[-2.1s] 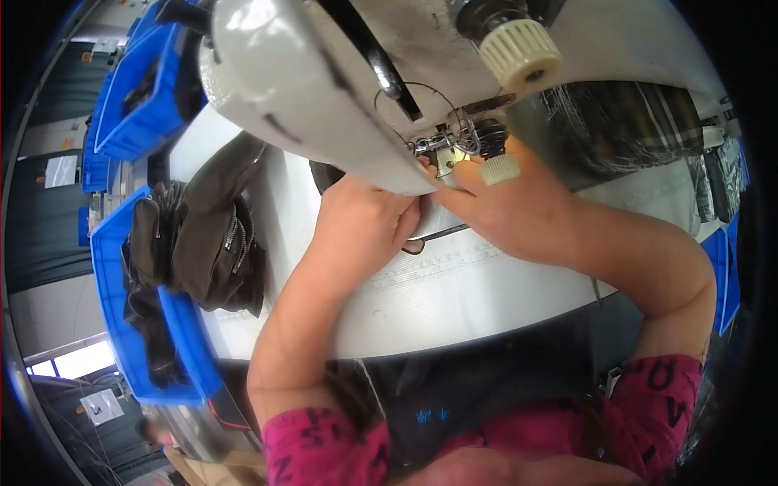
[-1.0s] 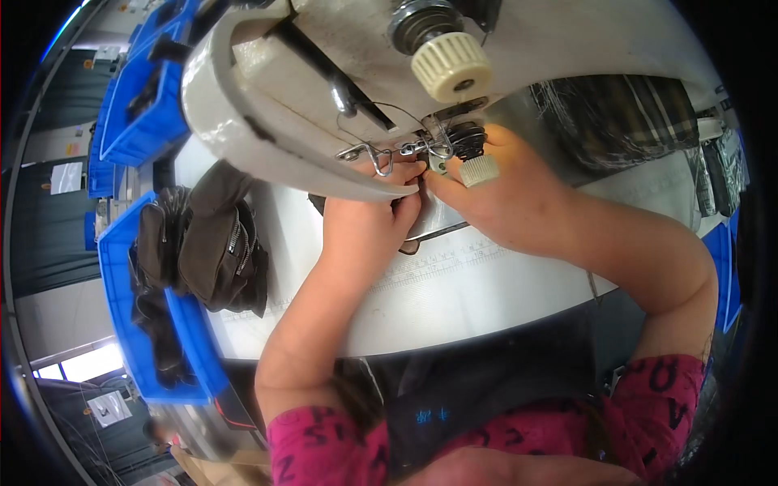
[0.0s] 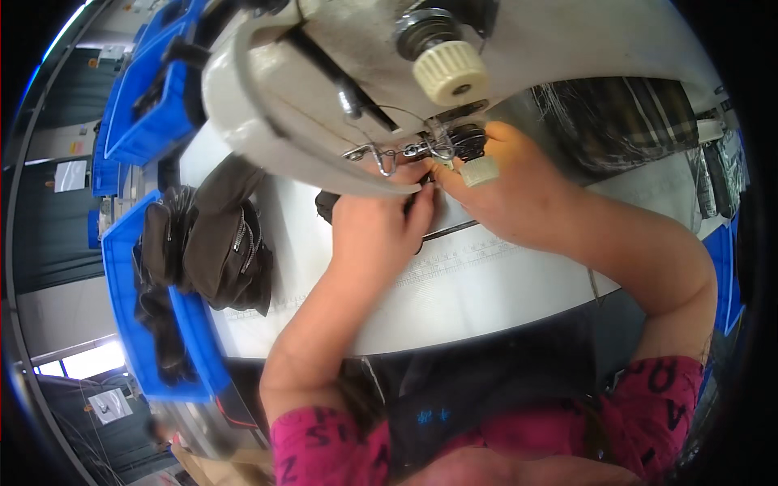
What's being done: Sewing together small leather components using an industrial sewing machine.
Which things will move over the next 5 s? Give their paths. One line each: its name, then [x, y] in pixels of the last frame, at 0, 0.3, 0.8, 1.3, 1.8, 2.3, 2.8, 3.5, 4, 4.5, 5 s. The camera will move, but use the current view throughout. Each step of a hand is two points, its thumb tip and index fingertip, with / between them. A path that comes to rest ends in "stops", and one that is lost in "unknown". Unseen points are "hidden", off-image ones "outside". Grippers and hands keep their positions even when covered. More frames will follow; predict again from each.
small dark leather zipper pouch with white lining: [371, 200] [392, 198] [373, 205] [406, 214] [369, 205] [355, 201] [359, 204] [344, 202] [343, 199] [352, 201] [364, 196]
left hand: [423, 187]/[418, 167] [412, 184]/[404, 169] [418, 189]/[407, 170] [409, 194]/[419, 183] [415, 183]/[410, 170] [414, 181]/[405, 164] [416, 181]/[404, 168] [410, 190]/[413, 179] [415, 199]/[430, 183] [424, 199]/[431, 177] [435, 203]/[437, 173]
right hand: [468, 187]/[468, 189] [472, 189]/[469, 187] [473, 188]/[467, 188] [467, 186]/[465, 186] [473, 191]/[431, 174] [469, 189]/[465, 189] [468, 190]/[466, 190] [473, 185]/[476, 189] [474, 182]/[470, 183] [477, 188]/[474, 186] [479, 185]/[478, 182]

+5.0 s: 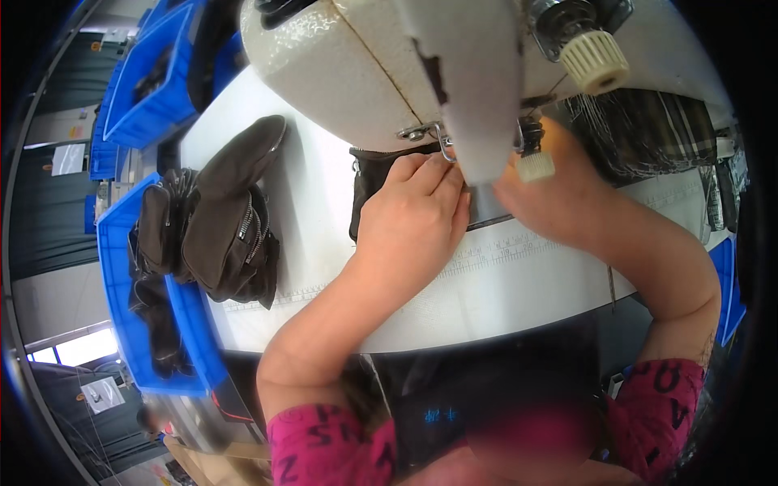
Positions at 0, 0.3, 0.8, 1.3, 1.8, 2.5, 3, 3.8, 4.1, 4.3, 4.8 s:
small dark leather zipper pouch with white lining: [383, 185] [412, 201] [417, 202] [422, 212] [422, 220] [436, 225] [443, 222] [411, 220] stops
left hand: [457, 197]/[461, 166] [435, 191]/[447, 174] [432, 181]/[446, 173] [422, 199]/[435, 178] [427, 259]/[416, 227] [438, 215]/[440, 191] [452, 209]/[459, 186] [382, 210]/[364, 164] [389, 185]/[379, 156] [395, 188]/[388, 159] [406, 188]/[377, 150]
right hand: [502, 182]/[502, 178] [487, 231]/[486, 219] [476, 247]/[471, 229] [480, 243]/[471, 231] [472, 238]/[475, 232] [487, 231]/[487, 225] [494, 243]/[491, 234] [481, 239]/[489, 234] [480, 245]/[492, 240] [481, 245]/[493, 241] [488, 247]/[475, 230]

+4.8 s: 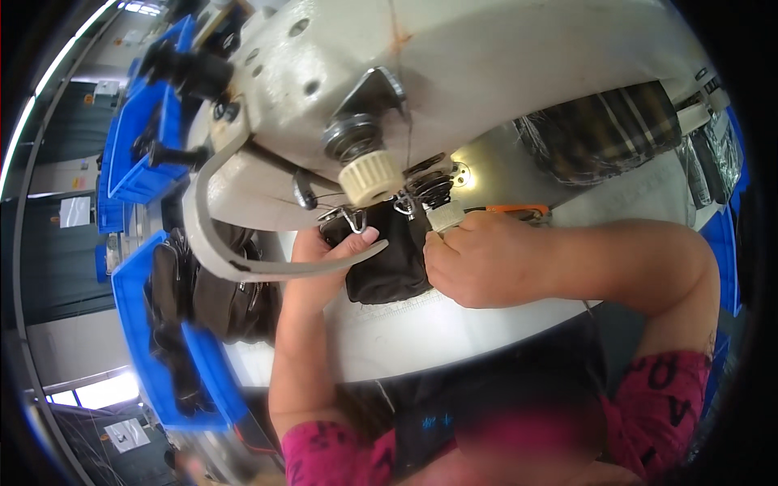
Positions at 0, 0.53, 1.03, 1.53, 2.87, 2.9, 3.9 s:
small dark leather zipper pouch with white lining: [387, 255] [401, 251] [399, 238] [392, 216] [374, 287] [372, 291] [386, 446]
left hand: [376, 231]/[351, 197] [417, 253]/[415, 226] [405, 229]/[406, 203] [391, 211]/[393, 191] [406, 322]/[382, 298] [401, 326]/[380, 305] [342, 436]/[362, 413]
right hand: [461, 272]/[447, 259] [471, 265]/[469, 257] [460, 241]/[447, 230] [461, 226]/[431, 208] [479, 332]/[469, 322] [475, 334]/[465, 323] [418, 456]/[413, 445]

